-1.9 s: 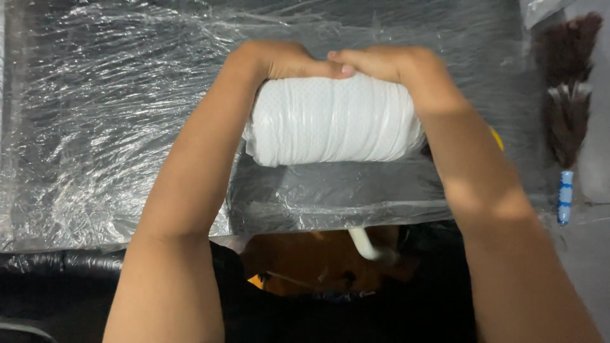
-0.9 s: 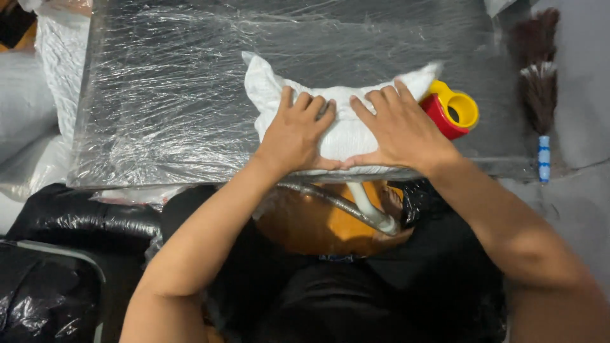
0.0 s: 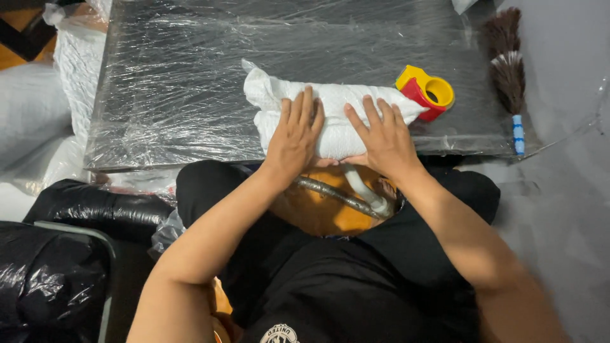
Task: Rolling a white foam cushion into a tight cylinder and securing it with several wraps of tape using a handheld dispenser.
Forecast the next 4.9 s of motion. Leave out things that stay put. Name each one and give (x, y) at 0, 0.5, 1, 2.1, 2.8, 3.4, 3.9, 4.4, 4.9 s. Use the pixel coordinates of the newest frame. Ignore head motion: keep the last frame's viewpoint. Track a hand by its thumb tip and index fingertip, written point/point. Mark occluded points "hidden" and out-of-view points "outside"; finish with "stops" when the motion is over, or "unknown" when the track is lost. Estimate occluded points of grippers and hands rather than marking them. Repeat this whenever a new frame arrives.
white plastic-wrapped foam cushion: (334, 119) (338, 112) (348, 116) (340, 85) (338, 88) (338, 92) (338, 94) (337, 94) (336, 82)
red and yellow tape dispenser: (427, 93) (427, 93) (427, 93) (427, 93) (427, 93) (427, 93) (427, 93) (434, 94) (497, 58)
left hand: (338, 167)/(319, 103) (337, 156)/(317, 91) (345, 161)/(337, 94) (344, 127)/(336, 63) (341, 132)/(350, 78) (335, 134)/(351, 89) (336, 135)/(350, 95) (317, 113)/(349, 96) (318, 96)/(347, 77)
right hand: (348, 163)/(345, 107) (351, 153)/(349, 94) (354, 161)/(362, 104) (355, 129)/(368, 62) (348, 128)/(359, 78) (349, 131)/(371, 80) (345, 137)/(374, 90) (416, 118)/(421, 106) (497, 73)/(501, 67)

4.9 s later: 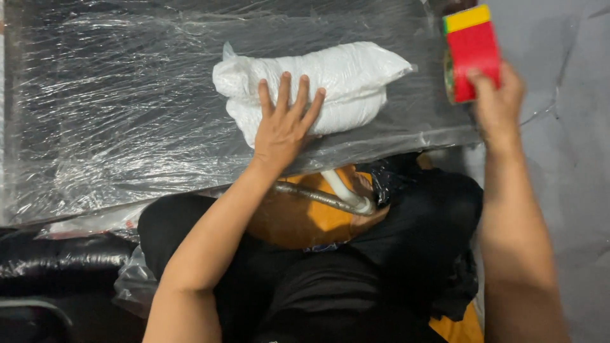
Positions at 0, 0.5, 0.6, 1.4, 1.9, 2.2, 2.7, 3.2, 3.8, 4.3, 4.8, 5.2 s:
white plastic-wrapped foam cushion: (310, 93) (310, 96) (309, 97) (306, 96) (305, 100) (309, 97) (309, 97) (308, 92) (315, 97) (316, 98) (315, 105) (316, 106)
red and yellow tape dispenser: (471, 55) (447, 86) (435, 92) (342, 79) (338, 82) (331, 88) (332, 107) (341, 155) (347, 181) (345, 185) (341, 188) (340, 190)
left hand: (290, 110)/(323, 89) (302, 116)/(325, 97) (303, 117)/(325, 98) (312, 118)/(326, 101) (311, 120)/(318, 97) (307, 117)/(311, 91) (303, 113)/(306, 87) (302, 107)/(306, 81) (322, 140)/(311, 80) (322, 142)/(311, 80) (312, 134)/(315, 92) (338, 149)/(315, 91)
right hand: (473, 72)/(477, 66) (503, 96)/(464, 98) (484, 99)/(451, 104) (350, 58)/(342, 80) (331, 52)/(329, 75) (321, 66)/(320, 87) (327, 102)/(324, 112) (342, 162)/(341, 167) (348, 196)/(346, 187) (350, 196)/(344, 188) (346, 199)/(341, 189) (341, 202)/(337, 194)

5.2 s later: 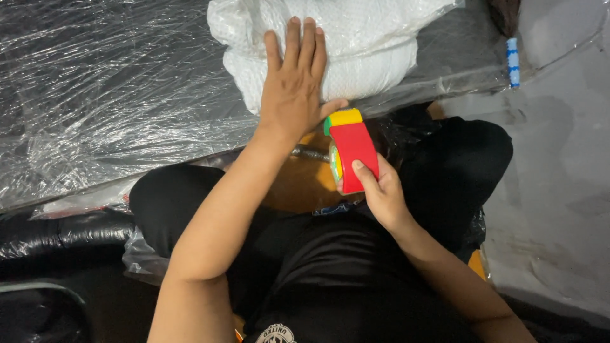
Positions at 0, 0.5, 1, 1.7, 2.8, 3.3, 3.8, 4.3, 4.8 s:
red and yellow tape dispenser: (352, 150) (351, 152) (352, 149) (484, 84) (468, 9) stops
left hand: (349, 103)/(320, 30) (344, 103)/(325, 41) (344, 100)/(326, 37) (341, 100)/(321, 22) (337, 102)/(327, 22) (339, 106)/(331, 32) (370, 96)/(399, 27) (372, 70)/(422, 24) (362, 77)/(411, 47)
right hand: (356, 163)/(349, 155) (353, 157)/(346, 155) (354, 147)/(348, 144) (485, 83)/(484, 96) (440, 6)/outside (378, 87)/(402, 21) (382, 80)/(404, 23) (380, 83)/(406, 32) (471, 27)/(481, 15)

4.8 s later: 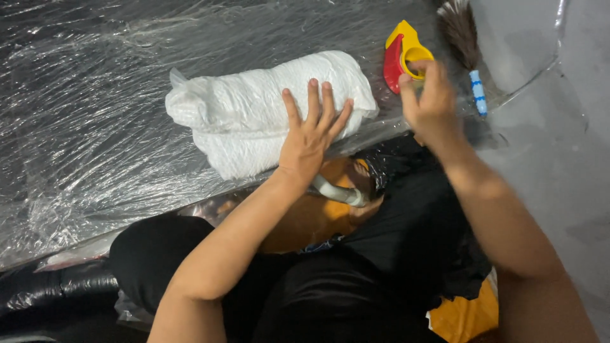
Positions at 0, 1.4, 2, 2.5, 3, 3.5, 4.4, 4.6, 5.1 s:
white plastic-wrapped foam cushion: (274, 112) (278, 117) (267, 114) (268, 104) (267, 99) (268, 100) (266, 108) (268, 105) (269, 121)
red and yellow tape dispenser: (407, 60) (378, 83) (368, 88) (371, 133) (367, 179) (359, 173) (368, 200) (376, 204) (381, 194)
left hand: (316, 127)/(353, 100) (331, 136)/(353, 106) (318, 113)/(325, 87) (316, 100)/(319, 70) (315, 95)/(318, 63) (334, 127)/(316, 65) (322, 103)/(321, 77) (339, 142)/(328, 65) (201, 154)/(216, 109)
right hand: (406, 78)/(413, 68) (399, 54)/(388, 67) (379, 72)/(375, 89) (385, 134)/(368, 150) (382, 192)/(378, 183) (372, 182)/(367, 173) (384, 199)/(375, 198) (395, 205)/(383, 198) (404, 201)/(391, 210)

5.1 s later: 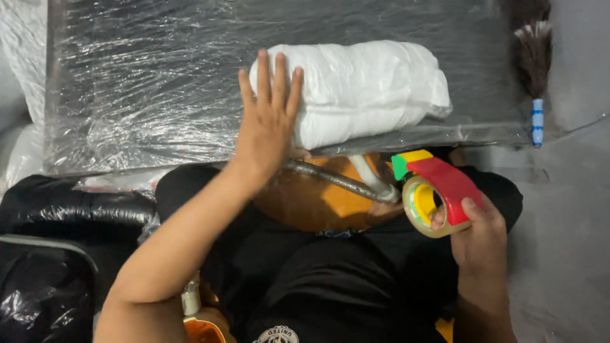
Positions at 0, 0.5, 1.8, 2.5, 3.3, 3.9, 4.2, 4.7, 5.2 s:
white plastic-wrapped foam cushion: (349, 93) (360, 98) (364, 78) (369, 78) (369, 84) (368, 78) (370, 77) (372, 81) (377, 72)
red and yellow tape dispenser: (437, 191) (380, 138) (320, 152) (355, 183) (345, 170) (402, 188) (519, 106) (502, 75) (525, 69)
left hand: (275, 110)/(303, 69) (310, 141)/(321, 110) (316, 124)/(302, 88) (324, 125)/(311, 74) (341, 134)/(305, 77) (335, 139)/(302, 73) (304, 103)/(307, 73) (301, 116)/(318, 80) (381, 121)/(339, 30)
right hand: (465, 200)/(446, 207) (411, 135)/(398, 131) (323, 159)/(330, 158) (367, 190)/(363, 189) (350, 169)/(346, 173) (427, 185)/(409, 174) (516, 107)/(526, 112) (478, 91)/(500, 86) (458, 48)/(473, 4)

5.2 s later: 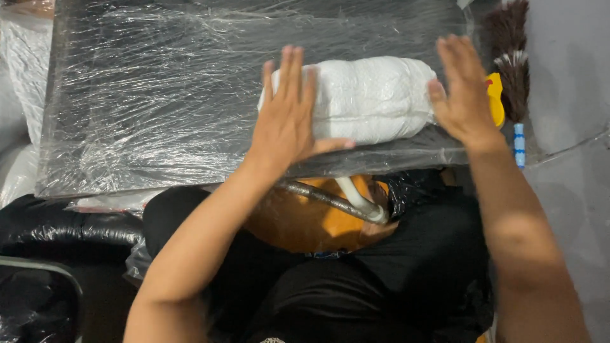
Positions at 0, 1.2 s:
left hand: (356, 148)/(315, 64) (312, 153)/(318, 84)
right hand: (430, 79)/(441, 40) (429, 64)/(429, 43)

